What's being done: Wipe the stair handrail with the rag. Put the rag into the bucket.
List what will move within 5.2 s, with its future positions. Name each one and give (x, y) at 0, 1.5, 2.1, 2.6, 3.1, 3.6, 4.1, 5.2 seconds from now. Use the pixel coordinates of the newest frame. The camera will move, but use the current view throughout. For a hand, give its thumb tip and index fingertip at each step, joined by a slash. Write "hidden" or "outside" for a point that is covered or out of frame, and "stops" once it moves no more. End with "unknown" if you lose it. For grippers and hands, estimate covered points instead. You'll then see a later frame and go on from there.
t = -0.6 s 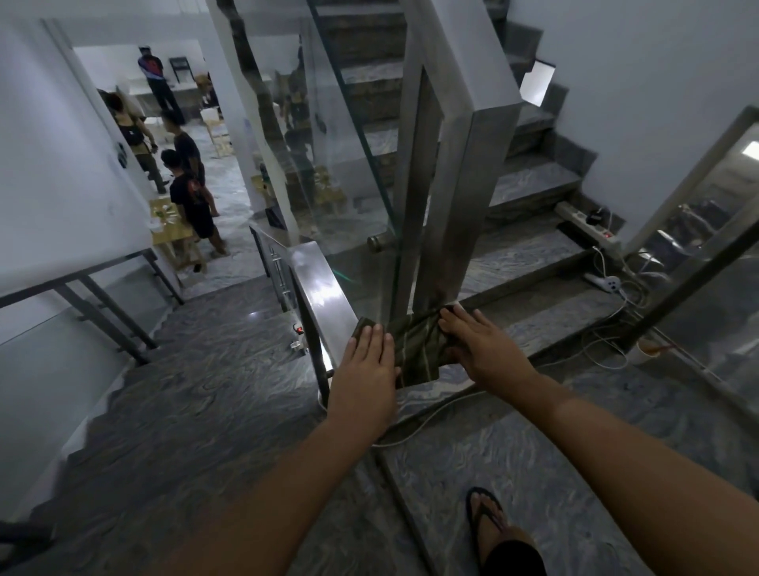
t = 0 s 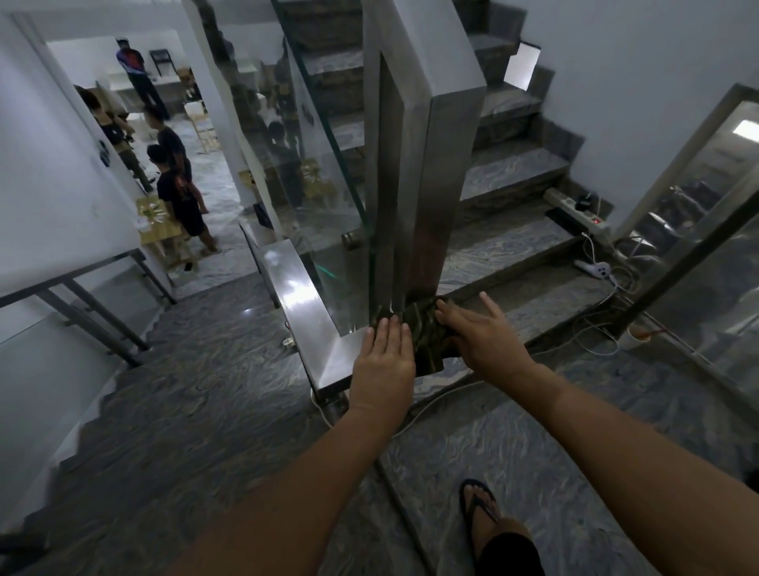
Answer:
dark green striped rag: (426, 334) (307, 328) (302, 297) (297, 303) (326, 364) (385, 378) (537, 386) outside
left hand: (393, 387)/(394, 344) (292, 307)/(289, 283) (295, 273)/(288, 249) (291, 282)/(288, 266) (303, 345)/(297, 323) (355, 405)/(356, 387) (496, 362)/(511, 349) outside
right hand: (452, 339)/(440, 314) (301, 384)/(320, 343) (292, 338)/(302, 310) (290, 347)/(291, 333) (359, 410)/(346, 382) (427, 391)/(416, 387) (602, 387)/(589, 382) outside

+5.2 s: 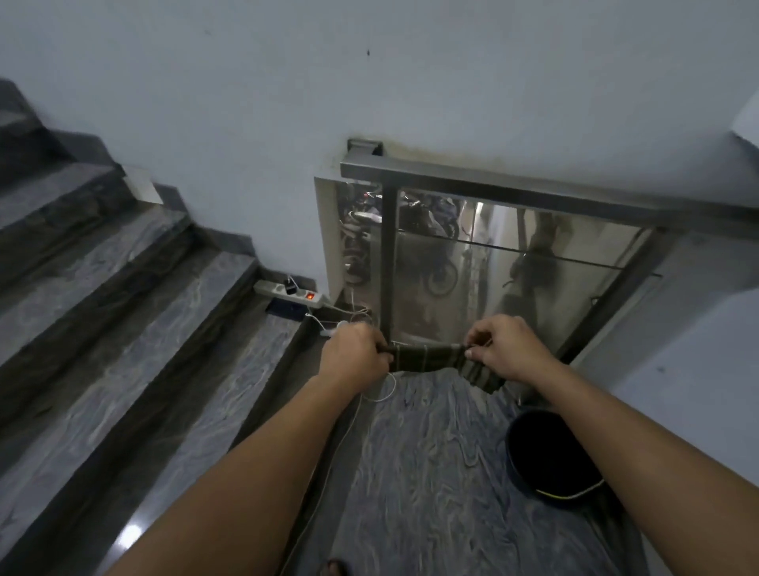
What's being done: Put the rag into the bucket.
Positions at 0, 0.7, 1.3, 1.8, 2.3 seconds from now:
dark green striped rag: (434, 359) (519, 355) (555, 423) (559, 451) (556, 453)
left hand: (388, 351)/(388, 350) (486, 335)/(487, 337) (531, 401)/(532, 402) (543, 427)/(546, 425) (543, 438)/(542, 436)
right hand: (466, 354)/(464, 350) (542, 366)/(540, 364) (576, 435)/(574, 432) (576, 466)/(575, 463) (573, 462)/(571, 460)

